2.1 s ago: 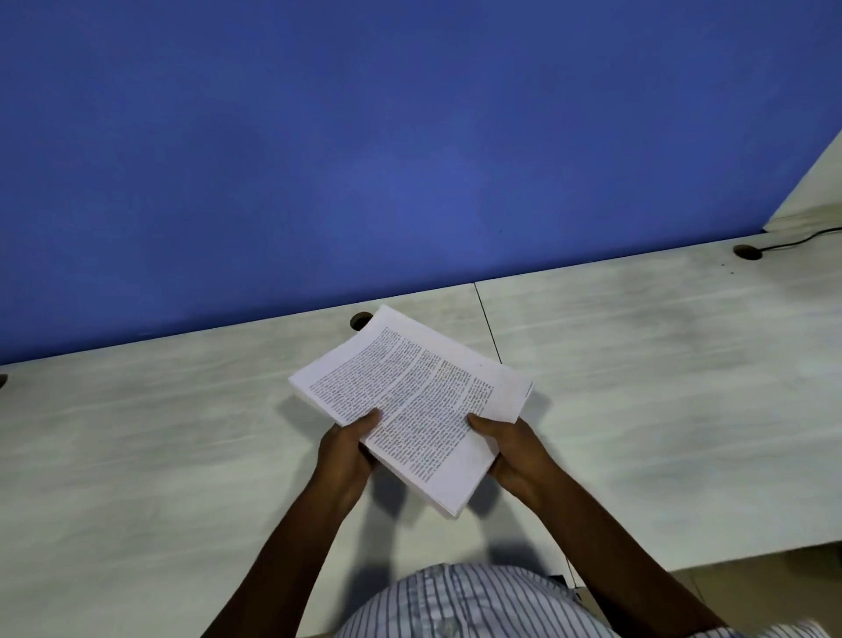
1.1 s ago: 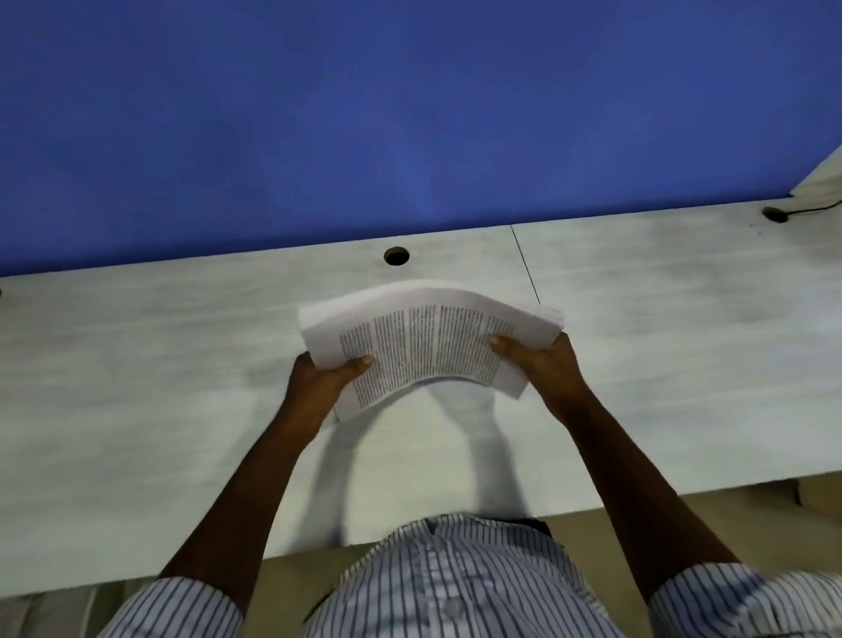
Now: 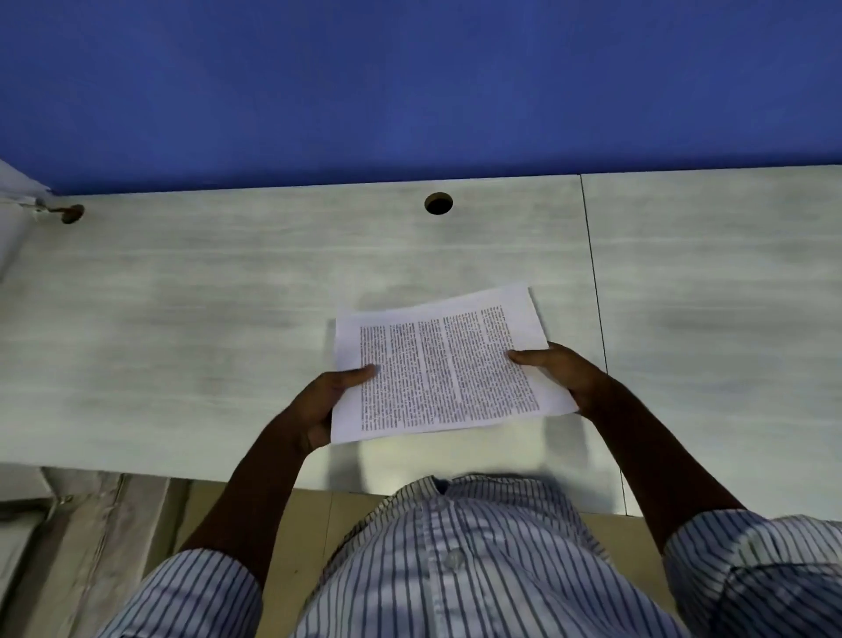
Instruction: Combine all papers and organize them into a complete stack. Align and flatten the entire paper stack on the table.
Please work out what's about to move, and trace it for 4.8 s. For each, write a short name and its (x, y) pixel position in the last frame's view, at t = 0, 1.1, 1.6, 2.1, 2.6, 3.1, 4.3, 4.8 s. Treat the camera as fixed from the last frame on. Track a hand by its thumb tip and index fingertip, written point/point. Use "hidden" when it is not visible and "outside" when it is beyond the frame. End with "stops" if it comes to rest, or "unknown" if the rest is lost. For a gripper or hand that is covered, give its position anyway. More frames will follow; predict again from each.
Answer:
stack of printed papers: (445, 367) (405, 279) (400, 313) (408, 312) (367, 347) (305, 387) (201, 367) (207, 348)
left hand: (378, 372)/(390, 367) (360, 284)/(357, 252) (370, 332)/(347, 309) (378, 334)/(365, 322) (331, 347)/(333, 327) (296, 367)/(297, 342) (160, 366)/(170, 366) (146, 379)/(139, 379)
right hand: (508, 358)/(497, 351) (445, 295)/(445, 263) (424, 326)/(442, 304) (431, 335)/(442, 314) (411, 337)/(432, 312) (310, 358)/(309, 326) (202, 379)/(220, 366) (218, 383)/(250, 375)

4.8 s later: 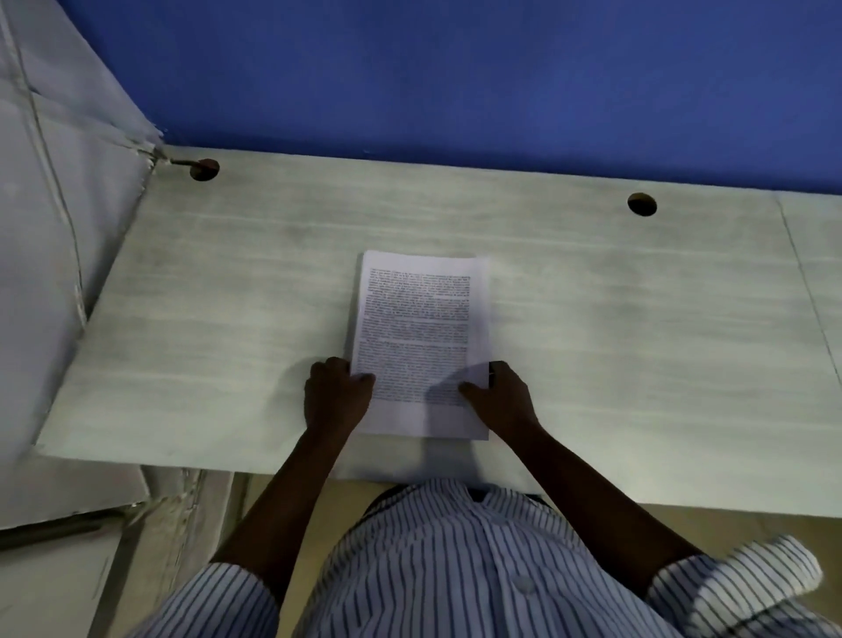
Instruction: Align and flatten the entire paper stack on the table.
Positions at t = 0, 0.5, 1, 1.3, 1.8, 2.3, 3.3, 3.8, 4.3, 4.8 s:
left hand: (372, 374)/(350, 374) (368, 399)/(351, 404) (364, 414)/(355, 441) (366, 414)/(352, 437) (362, 397)/(348, 418) (379, 291)/(359, 290) (403, 305)/(392, 270) (402, 305)/(392, 270) (386, 368)/(376, 335) (389, 370)/(377, 336)
right hand: (459, 382)/(479, 374) (459, 419)/(482, 398) (466, 433)/(487, 423) (469, 455)/(496, 396) (447, 451)/(499, 394) (452, 329)/(486, 308) (424, 294)/(443, 260) (462, 330)/(475, 301) (459, 335)/(474, 308) (453, 389)/(476, 353)

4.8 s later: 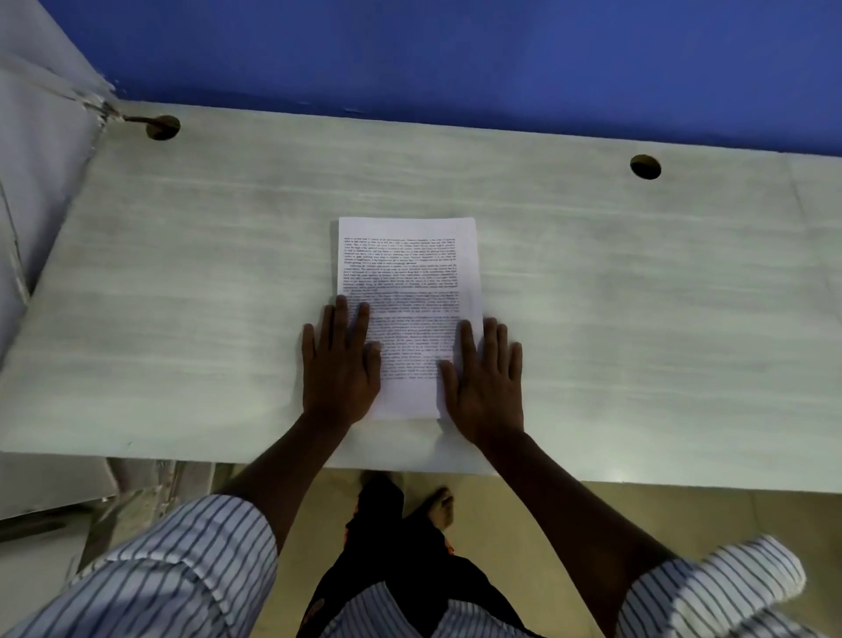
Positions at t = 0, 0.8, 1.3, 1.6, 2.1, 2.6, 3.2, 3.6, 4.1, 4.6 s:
left hand: (374, 344)/(360, 307) (341, 360)/(328, 350) (396, 304)/(381, 275) (401, 301)/(383, 265) (401, 280)/(386, 244) (398, 324)/(381, 288) (398, 332)/(377, 295) (359, 400)/(326, 372) (351, 390)/(333, 383) (340, 370)/(314, 362)
right hand: (445, 363)/(469, 323) (461, 407)/(487, 374) (401, 274)/(406, 252) (429, 246)/(448, 212) (421, 261)/(434, 224) (420, 260)/(431, 225) (448, 382)/(468, 345) (447, 419)/(493, 367) (448, 419)/(496, 367) (431, 416)/(495, 366)

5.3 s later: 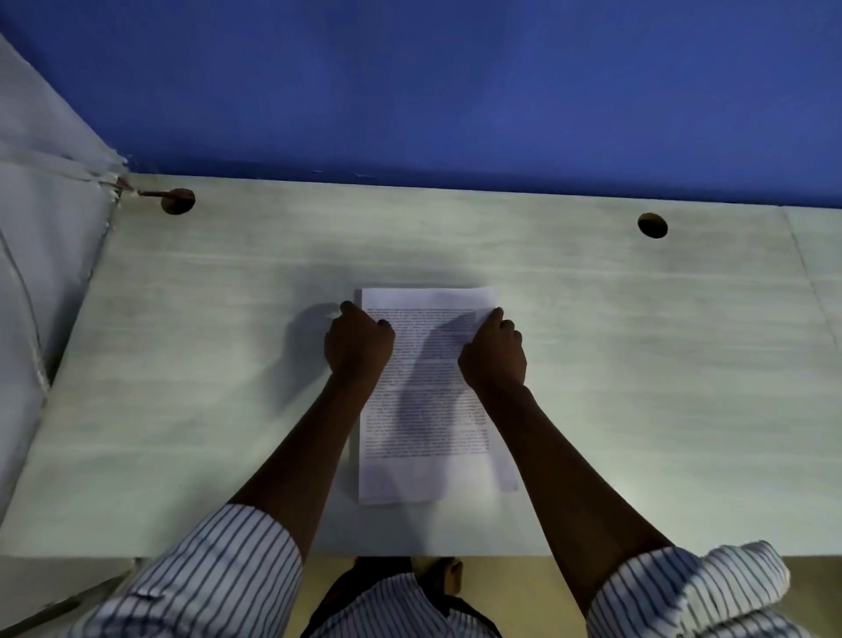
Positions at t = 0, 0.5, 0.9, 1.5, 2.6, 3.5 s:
left hand: (377, 323)/(351, 316) (400, 307)/(377, 292) (399, 310)/(380, 297) (440, 303)/(424, 290) (414, 323)/(396, 288) (373, 482)/(338, 453)
right hand: (476, 352)/(500, 313) (471, 341)/(474, 291) (471, 353)/(476, 301) (425, 527)/(422, 463) (439, 477)/(454, 436) (473, 487)/(506, 453)

